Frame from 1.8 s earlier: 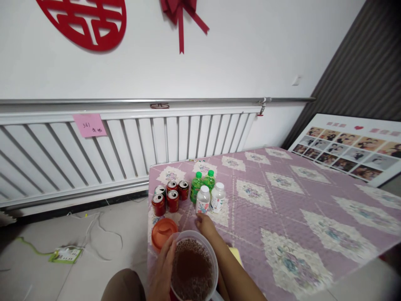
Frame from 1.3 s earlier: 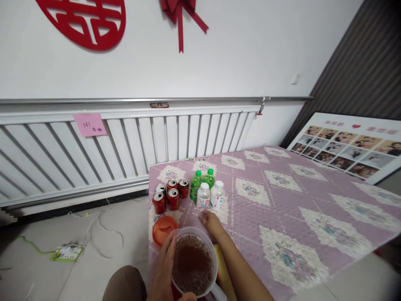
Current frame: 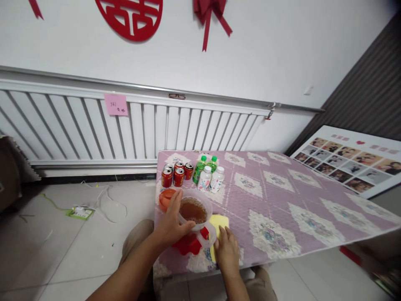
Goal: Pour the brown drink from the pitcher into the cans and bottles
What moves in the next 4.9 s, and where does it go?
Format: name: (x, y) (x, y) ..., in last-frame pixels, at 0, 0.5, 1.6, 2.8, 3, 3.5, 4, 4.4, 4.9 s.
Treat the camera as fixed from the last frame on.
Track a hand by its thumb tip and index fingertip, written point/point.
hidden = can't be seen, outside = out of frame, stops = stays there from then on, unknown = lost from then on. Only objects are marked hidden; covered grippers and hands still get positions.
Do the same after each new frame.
orange pitcher lid: (167, 199) (172, 198) hidden (203, 184) (205, 184) (204, 184) (203, 191) (202, 197) (202, 200)
left hand: (191, 222)/(183, 191) (174, 202)/(168, 183) unknown
right hand: (219, 238)/(220, 227) (219, 237)/(220, 227) (219, 235)/(220, 227) (217, 197)/(215, 187) (216, 198)/(216, 191) (214, 205)/(213, 194) (209, 209)/(204, 198) (200, 212)/(192, 202) (187, 212)/(182, 206)

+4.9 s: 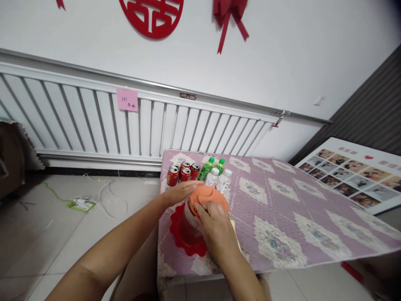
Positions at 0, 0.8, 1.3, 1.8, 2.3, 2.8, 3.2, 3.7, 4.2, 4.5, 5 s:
orange pitcher lid: (209, 201) (205, 204) (206, 205) (204, 205) (201, 204) (200, 205) (200, 204) (202, 206) stops
left hand: (199, 186)/(205, 184) (196, 190)/(203, 187) (195, 193)/(201, 188) (195, 225)/(184, 191) (202, 233)/(188, 193) (203, 232)/(187, 194) (202, 231)/(188, 193) stops
right hand: (199, 212)/(194, 206) (198, 216)/(190, 212) (200, 221)/(192, 217) (203, 225)/(198, 193) (198, 225)/(193, 194) (195, 223)/(193, 196) (193, 216)/(198, 193) (199, 219)/(199, 202) (194, 216)/(200, 201) (191, 212)/(200, 202) (191, 212)/(200, 205)

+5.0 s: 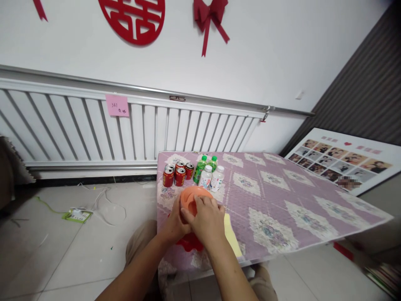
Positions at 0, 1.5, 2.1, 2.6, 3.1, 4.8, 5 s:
orange pitcher lid: (196, 203) (198, 204) (198, 204) (197, 206) (201, 194) (220, 181) (220, 181)
clear plastic pitcher: (191, 220) hidden (196, 221) (195, 222) (199, 214) (215, 195) (215, 195)
right hand: (186, 208)/(194, 201) (185, 209)/(195, 196) (224, 226)/(216, 222) (217, 226)/(207, 234) (223, 207)/(218, 220) (250, 225)/(242, 230) (232, 231)/(226, 241)

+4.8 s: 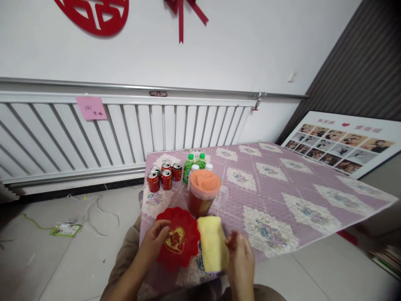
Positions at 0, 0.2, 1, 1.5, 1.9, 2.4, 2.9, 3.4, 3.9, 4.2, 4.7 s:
red drink can: (167, 180) (167, 180) (167, 180) (167, 180) (167, 180) (167, 180) (167, 180) (168, 179) (168, 179) (173, 198) (175, 223)
left hand: (172, 226)/(172, 224) (173, 245)/(172, 245) (157, 198)/(165, 219) (160, 201)/(166, 222) (159, 202)/(167, 222) (154, 209)/(151, 200) (169, 180)/(166, 169) (171, 176)/(167, 169) (171, 180)/(170, 167) (171, 199)/(173, 182) (179, 227)/(175, 210)
right hand: (238, 232)/(230, 236) (216, 242)/(212, 252) (214, 210)/(205, 228) (209, 210)/(204, 229) (208, 214)/(203, 233) (211, 221)/(205, 225) (206, 225)/(201, 232) (204, 224)/(200, 230) stops

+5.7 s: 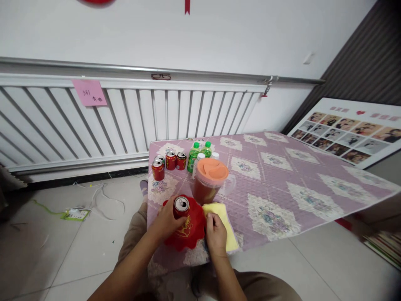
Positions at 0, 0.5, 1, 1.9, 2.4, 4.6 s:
orange pitcher lid: (212, 171) (212, 171) (212, 171) (212, 171) (212, 171) (224, 185)
clear plastic pitcher: (207, 186) (207, 186) (207, 186) (207, 186) (207, 186) (229, 211)
red drink can: (181, 210) (180, 210) (180, 211) (177, 208) (178, 206) (176, 196)
folded yellow cloth: (221, 227) (221, 227) (221, 227) (216, 228) (219, 229) (213, 230)
left hand: (183, 218)/(181, 197) (182, 217)/(179, 197) (182, 217)/(178, 198) (180, 213)/(175, 195) (179, 213)/(175, 195) (178, 206)/(172, 182)
right hand: (209, 214)/(205, 216) (207, 214)/(204, 218) (194, 249)/(200, 223) (214, 227)/(227, 214) (229, 212)/(236, 202) (246, 185)/(250, 196)

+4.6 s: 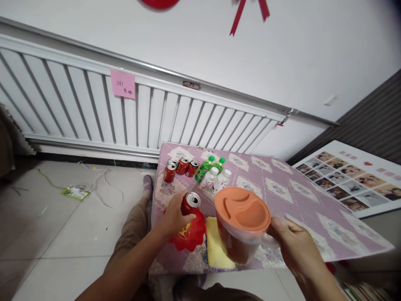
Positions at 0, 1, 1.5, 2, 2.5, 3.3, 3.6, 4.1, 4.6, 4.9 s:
orange pitcher lid: (242, 209) (226, 205) (223, 204) (222, 204) (221, 205) stops
clear plastic pitcher: (241, 233) (231, 228) stops
red drink can: (190, 206) (190, 206) (189, 206) (189, 208) (189, 208) (188, 211) stops
left hand: (190, 215)/(188, 191) (190, 216)/(188, 192) (190, 217)/(187, 193) (189, 217)/(187, 194) (189, 218)/(188, 195) (188, 221)/(186, 198) (186, 221)/(185, 199) stops
right hand: (264, 215)/(264, 226) (246, 209)/(254, 221) (242, 205)/(253, 219) (241, 206)/(251, 218) (239, 206)/(252, 219) (239, 206)/(254, 220) (239, 207)/(254, 221) (237, 206)/(249, 219) stops

